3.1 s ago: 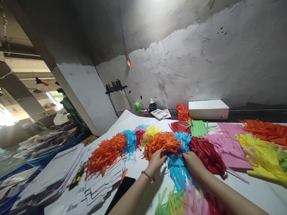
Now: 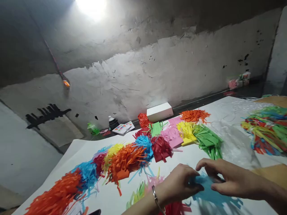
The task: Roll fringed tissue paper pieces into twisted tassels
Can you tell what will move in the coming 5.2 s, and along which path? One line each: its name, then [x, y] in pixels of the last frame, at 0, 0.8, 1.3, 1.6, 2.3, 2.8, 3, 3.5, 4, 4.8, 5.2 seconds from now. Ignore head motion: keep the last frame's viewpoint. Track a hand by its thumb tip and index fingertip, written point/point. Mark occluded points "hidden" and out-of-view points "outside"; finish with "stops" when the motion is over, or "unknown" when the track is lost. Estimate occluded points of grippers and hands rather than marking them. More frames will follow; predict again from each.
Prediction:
light blue fringed tissue paper piece: [210, 192] outside outside outside outside outside outside outside outside outside outside
left hand: [204, 191]/[203, 187] outside/[198, 212] outside outside outside outside outside outside outside outside outside
right hand: [209, 178]/[199, 166] outside outside outside outside outside outside outside outside outside outside

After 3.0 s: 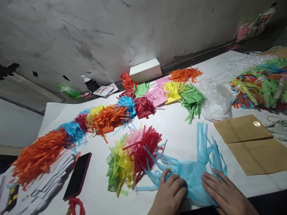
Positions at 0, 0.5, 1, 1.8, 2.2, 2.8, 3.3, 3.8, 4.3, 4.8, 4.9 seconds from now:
light blue fringed tissue paper piece: [192, 181] [194, 181] [198, 183] [199, 185] [199, 186] [197, 178] [196, 175] [193, 174] [193, 172] [195, 177] [195, 176]
left hand: [188, 191]/[190, 191] [188, 191]/[187, 192] [188, 194]/[187, 193] [183, 193]/[186, 194] [187, 195]/[187, 193] [183, 181]/[185, 186] [181, 172]/[182, 179] [177, 167]/[177, 171] [188, 175]/[182, 160] [184, 180]/[188, 182] [182, 176]/[186, 181]
right hand: [220, 195]/[201, 185] [219, 210]/[207, 185] [207, 155]/[202, 159] [217, 172]/[200, 163] [233, 193]/[215, 180] [215, 189]/[210, 186] [210, 169]/[208, 173] [208, 163]/[206, 164] [211, 187]/[199, 182] [213, 187]/[204, 182] [213, 184]/[206, 180]

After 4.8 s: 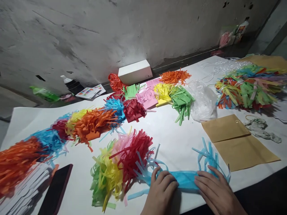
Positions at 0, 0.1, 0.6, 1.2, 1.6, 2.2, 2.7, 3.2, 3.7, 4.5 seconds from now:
left hand: [174, 184]/[179, 185] [172, 180]/[177, 184] [171, 171]/[172, 174] [178, 177]/[180, 174] [176, 182]/[181, 183] [175, 183]/[179, 186] [172, 181]/[174, 185] [174, 179]/[178, 182] [174, 178]/[179, 183] [177, 180]/[181, 185]
right hand: [202, 188]/[194, 183] [202, 184]/[196, 181] [198, 168]/[199, 172] [199, 182]/[191, 182] [201, 190]/[195, 181] [203, 185]/[200, 186] [200, 178]/[201, 185] [208, 182]/[203, 183] [207, 183]/[200, 185] [200, 180]/[194, 184]

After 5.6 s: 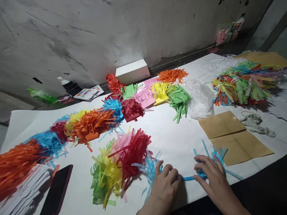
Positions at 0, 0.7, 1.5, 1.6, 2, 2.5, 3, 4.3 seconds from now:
left hand: [179, 175]/[182, 179] [181, 178]/[182, 181] [188, 181]/[190, 183] [188, 180]/[190, 183] [188, 181]/[190, 184] [187, 181]/[190, 184] [183, 175]/[184, 179] [188, 182]/[191, 186]
right hand: [196, 172]/[196, 171] [202, 177]/[196, 176] [207, 181]/[199, 180] [208, 181]/[199, 182] [204, 180]/[200, 183] [203, 179]/[200, 183] [201, 172]/[200, 176] [199, 183]/[192, 184]

